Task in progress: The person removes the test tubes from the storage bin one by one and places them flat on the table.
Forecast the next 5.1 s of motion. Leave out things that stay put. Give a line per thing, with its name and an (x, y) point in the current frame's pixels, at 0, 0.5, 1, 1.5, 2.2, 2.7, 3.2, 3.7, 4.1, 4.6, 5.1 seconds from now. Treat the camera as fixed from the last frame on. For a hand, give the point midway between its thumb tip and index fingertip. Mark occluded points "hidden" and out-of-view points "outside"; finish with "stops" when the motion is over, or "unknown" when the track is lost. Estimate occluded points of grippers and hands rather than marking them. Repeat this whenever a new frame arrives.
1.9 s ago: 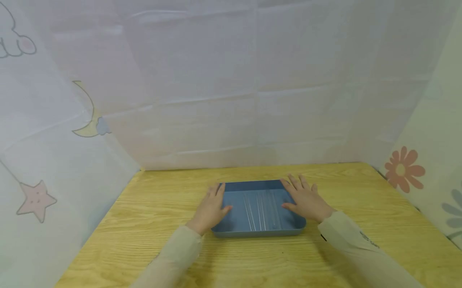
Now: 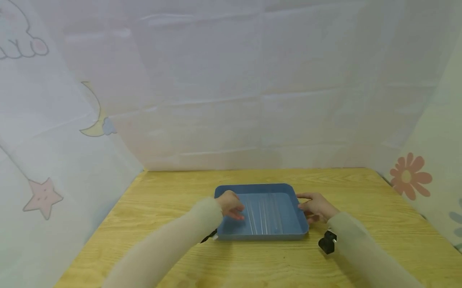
clear glass test tube: (252, 217) (252, 217) (250, 216) (247, 215) (246, 209) (240, 210) (235, 210) (229, 211) (224, 211) (219, 211) (213, 211)
left hand: (247, 205) (254, 210) (257, 214) (254, 217) (254, 203) (248, 201) (243, 202) (237, 203) (233, 203) (226, 204) (219, 204)

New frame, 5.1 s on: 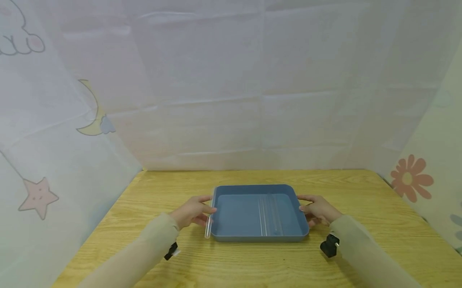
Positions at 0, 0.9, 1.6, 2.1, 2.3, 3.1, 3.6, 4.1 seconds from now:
clear glass test tube: (212, 212) (204, 211) (201, 212) (202, 212) (202, 212) stops
left hand: (218, 204) (211, 205) (208, 207) (208, 208) (209, 208) (209, 210) (210, 212) (211, 215)

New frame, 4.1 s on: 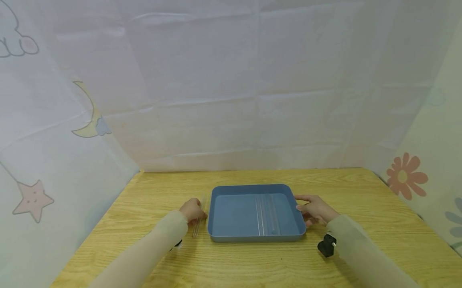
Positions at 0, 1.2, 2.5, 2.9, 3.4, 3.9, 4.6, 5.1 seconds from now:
left hand: (208, 215) (194, 206) (211, 206) (218, 208) (230, 212) (244, 215) (258, 218) (262, 223)

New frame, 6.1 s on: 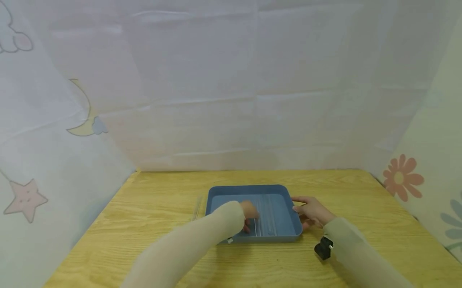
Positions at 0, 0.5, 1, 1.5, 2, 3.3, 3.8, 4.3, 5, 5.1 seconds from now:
clear glass test tube: (256, 218) (255, 216) (252, 212) (250, 210) (250, 210) (236, 211) (229, 210) (222, 211) (213, 213) (211, 214)
left hand: (262, 218) (262, 220) (261, 213) (257, 213) (256, 206) (242, 206) (235, 205) (228, 204) (218, 208) (216, 209)

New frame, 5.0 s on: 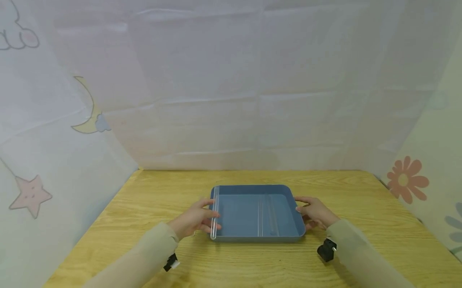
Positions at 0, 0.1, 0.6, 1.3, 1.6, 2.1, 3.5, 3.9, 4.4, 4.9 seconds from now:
clear glass test tube: (215, 212) (213, 213) (206, 213) (199, 213) (197, 213) (189, 213) (184, 213) stops
left hand: (220, 208) (218, 208) (211, 208) (206, 210) (202, 209) (195, 210) (189, 209) stops

